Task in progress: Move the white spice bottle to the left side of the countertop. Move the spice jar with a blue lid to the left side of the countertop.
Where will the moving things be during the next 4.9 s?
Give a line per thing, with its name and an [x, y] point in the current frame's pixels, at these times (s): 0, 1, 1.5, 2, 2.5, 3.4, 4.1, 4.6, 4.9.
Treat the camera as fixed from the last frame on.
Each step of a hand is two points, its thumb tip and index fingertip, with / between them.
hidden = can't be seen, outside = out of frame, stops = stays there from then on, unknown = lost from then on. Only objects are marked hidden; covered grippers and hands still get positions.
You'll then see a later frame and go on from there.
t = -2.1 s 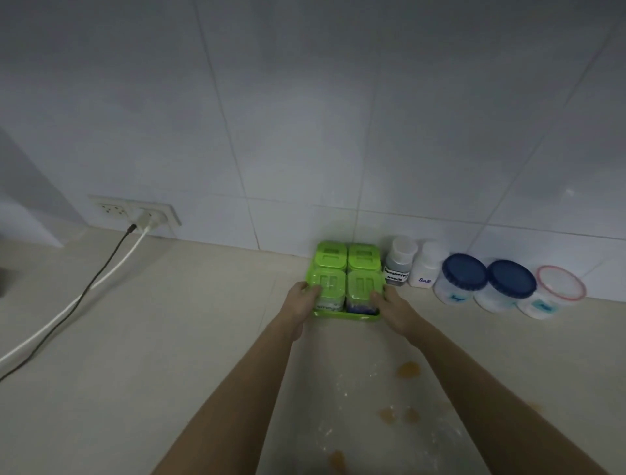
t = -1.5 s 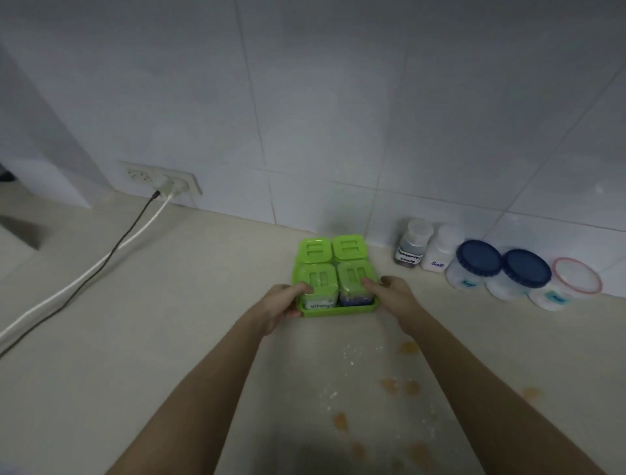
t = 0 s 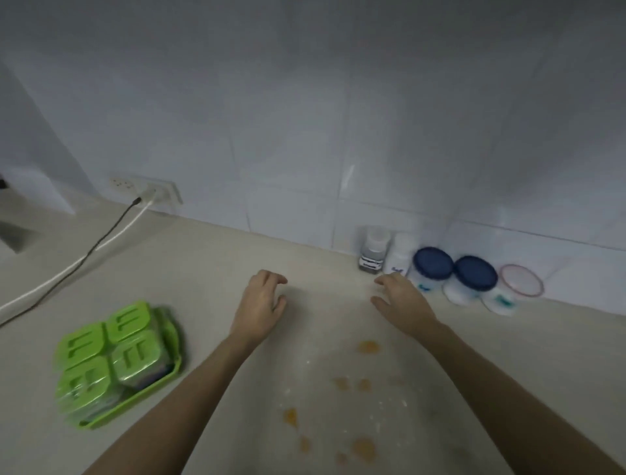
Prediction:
spice bottle with dark label: [374, 250] [356, 268] [223, 288] [181, 292] stops
white salt bottle: [400, 255] [387, 270] [268, 277] [206, 282] [211, 276] stops
spice jar with blue lid: [430, 268] [430, 268] [430, 268] [430, 268] [430, 268] [433, 273] [403, 279] [244, 320] [208, 319]
spice jar with blue lid: [471, 279] [471, 279] [471, 279] [471, 279] [471, 279] [469, 279] [444, 284] [300, 305] [250, 304]
left hand: [281, 296]/[283, 284] [354, 264]/[354, 241] [224, 285]/[224, 259] [179, 290]/[179, 264] [197, 288]/[189, 252] [445, 284]/[437, 250] [419, 294]/[415, 256] [249, 346]/[236, 300] [207, 339]/[193, 303]
right hand: [374, 297]/[378, 283] [387, 267]/[388, 246] [271, 276]/[263, 253] [199, 277]/[196, 255] [222, 278]/[225, 246] [482, 287]/[496, 264] [449, 299]/[461, 264] [293, 328]/[297, 283] [237, 323]/[243, 284]

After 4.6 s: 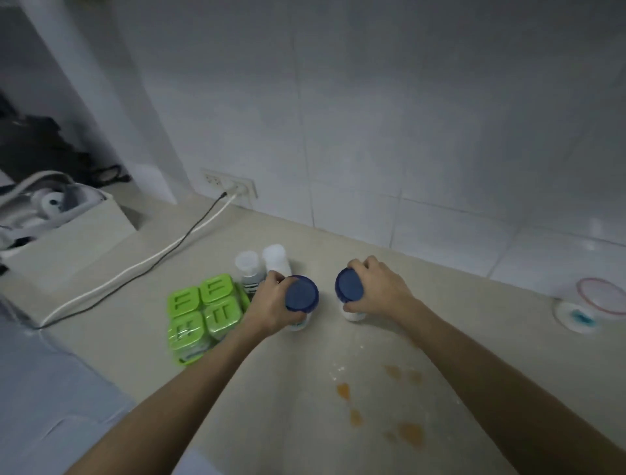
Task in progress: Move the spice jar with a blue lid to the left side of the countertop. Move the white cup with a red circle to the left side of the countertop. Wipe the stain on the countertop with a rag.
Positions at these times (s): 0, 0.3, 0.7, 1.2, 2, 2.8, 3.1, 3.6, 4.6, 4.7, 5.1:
spice jar with blue lid: [300, 301] [271, 297] [278, 292] [270, 291] [265, 292] stops
spice jar with blue lid: [351, 292] [308, 288] [310, 286] [303, 282] stops
white cup with red rim: [592, 305] [592, 305] [592, 305] [592, 305] [592, 305] [564, 304] [516, 311] [347, 311] [291, 320] [284, 322] [284, 322]
left hand: [305, 318]/[296, 280] [271, 309]/[260, 279] [272, 301]/[261, 274] [273, 300]/[258, 279] [439, 345]/[433, 339] [513, 340]/[498, 309] [484, 335]/[468, 314] [302, 359]/[291, 339] [269, 385]/[271, 368] [277, 393]/[281, 377] outside
right hand: [344, 308]/[350, 270] [296, 299]/[302, 267] [293, 295]/[301, 268] [287, 293]/[299, 264] [496, 353]/[507, 337] [565, 307]/[592, 285] [518, 323]/[542, 292] [333, 329]/[348, 287] [283, 350]/[295, 304] [300, 362]/[316, 319] outside

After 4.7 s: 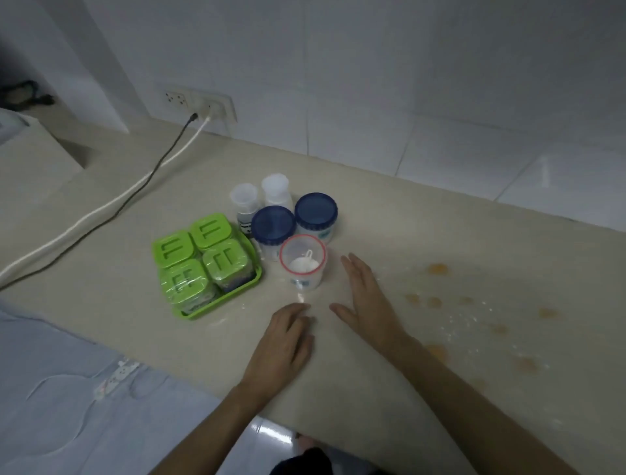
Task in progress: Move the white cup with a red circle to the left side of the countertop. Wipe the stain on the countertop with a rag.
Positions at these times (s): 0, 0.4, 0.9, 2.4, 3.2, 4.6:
dark blue rag: outside outside outside [455, 383] [400, 347] [451, 324]
left hand: [310, 336]/[310, 320] [447, 424]/[449, 399] outside [377, 379]/[354, 336] [345, 349]/[331, 313] [396, 334]/[388, 299]
right hand: [332, 303]/[344, 258] [506, 435]/[508, 395] outside [416, 394]/[413, 358] [380, 363]/[378, 333] [422, 340]/[421, 313]

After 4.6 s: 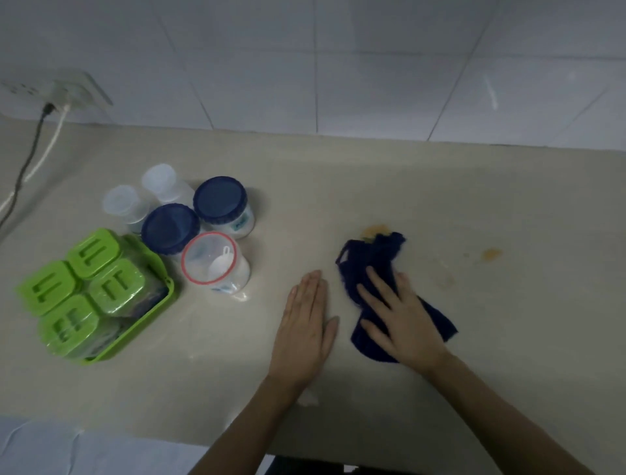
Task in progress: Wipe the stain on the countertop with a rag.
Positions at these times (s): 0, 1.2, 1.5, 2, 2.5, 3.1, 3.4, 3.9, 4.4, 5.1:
dark blue rag: [383, 296] [438, 263] [334, 291] [464, 289] [462, 278] [421, 292] [503, 295] [404, 296] [412, 293] [407, 323]
left hand: [334, 316]/[320, 280] [337, 313]/[316, 274] [326, 304]/[307, 272] [329, 305]/[307, 274] [392, 310]/[379, 274] [409, 316]/[393, 289] [368, 351]/[350, 322] [346, 352]/[335, 316] [342, 354]/[331, 318] [393, 379]/[376, 345]
right hand: [362, 316]/[359, 286] [427, 274]/[425, 251] [322, 312]/[315, 287] [436, 301]/[440, 275] [474, 293]/[470, 268] [460, 321]/[445, 294] [541, 320]/[526, 296] [425, 327]/[413, 300] [394, 314]/[390, 287] [445, 377]/[431, 344]

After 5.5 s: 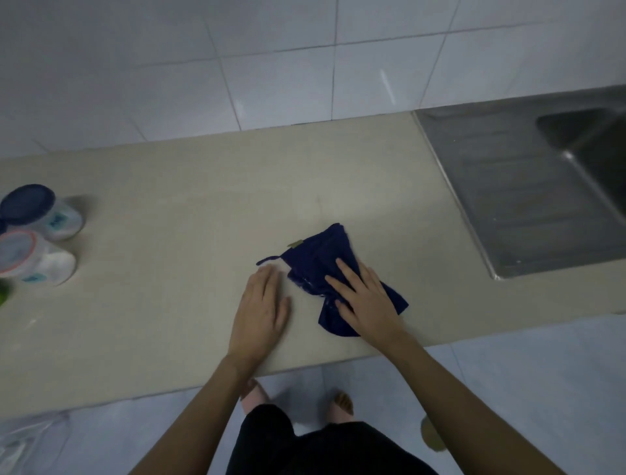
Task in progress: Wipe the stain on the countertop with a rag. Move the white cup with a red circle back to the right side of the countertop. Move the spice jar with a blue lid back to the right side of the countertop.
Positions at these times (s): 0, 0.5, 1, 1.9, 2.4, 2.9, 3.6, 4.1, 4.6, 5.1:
white cup with red rim: [34, 258] [34, 258] [34, 258] [34, 258] [49, 254] [231, 203] [313, 125] [310, 123] [318, 120] [318, 120]
dark blue rag: [335, 278] [420, 278] [346, 237] stops
left hand: [286, 296]/[279, 270] [345, 307]/[336, 284] [256, 313]/[247, 292] [77, 311]/[65, 297] [76, 314]/[65, 298] [211, 237]/[207, 221] [263, 205]/[251, 193] [262, 207]/[256, 198] [109, 254]/[109, 243] outside
right hand: [338, 300]/[330, 279] [418, 296]/[409, 275] [321, 300]/[314, 280] [39, 279]/[58, 236] [22, 278]/[19, 234] [206, 215]/[210, 179] [295, 129]/[306, 103] [285, 130]/[291, 87] [170, 201]/[160, 182] [25, 223]/[17, 190]

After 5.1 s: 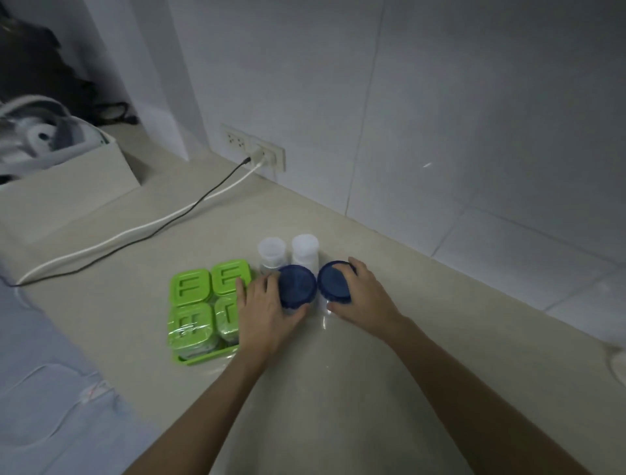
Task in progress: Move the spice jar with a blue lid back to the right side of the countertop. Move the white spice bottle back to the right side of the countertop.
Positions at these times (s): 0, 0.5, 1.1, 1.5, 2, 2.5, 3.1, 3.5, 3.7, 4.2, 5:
spice bottle with dark label: [273, 255] [273, 255] [273, 255] [273, 255] [273, 255] [273, 255] [273, 255] [276, 265] [297, 268] [430, 279] [487, 273]
white salt bottle: [305, 252] [305, 252] [305, 252] [305, 252] [305, 252] [305, 252] [305, 252] [301, 263] [331, 267] [484, 286] [522, 283]
spice jar with blue lid: [294, 289] [357, 324] [539, 354] [558, 322] [560, 314] [551, 314] stops
spice jar with blue lid: [335, 285] [420, 315] [565, 356] [584, 331] [585, 331] [601, 338] stops
left hand: [307, 306]/[278, 284] [368, 348]/[349, 304] [566, 382]/[545, 333] [577, 345]/[559, 301] [581, 342]/[547, 284] [473, 369]/[464, 369] [271, 259]/[268, 239] [274, 262]/[272, 235] [302, 264]/[302, 238] [443, 277]/[443, 250] [488, 271]/[497, 247]
right hand: [329, 303]/[338, 266] [415, 337]/[424, 294] [580, 378]/[599, 345] [606, 350]/outside [610, 354]/outside [555, 390]/[551, 364] [316, 282]/[317, 257] [299, 258]/[292, 234] [334, 265]/[334, 238] [487, 285]/[493, 260] [536, 287]/[546, 256]

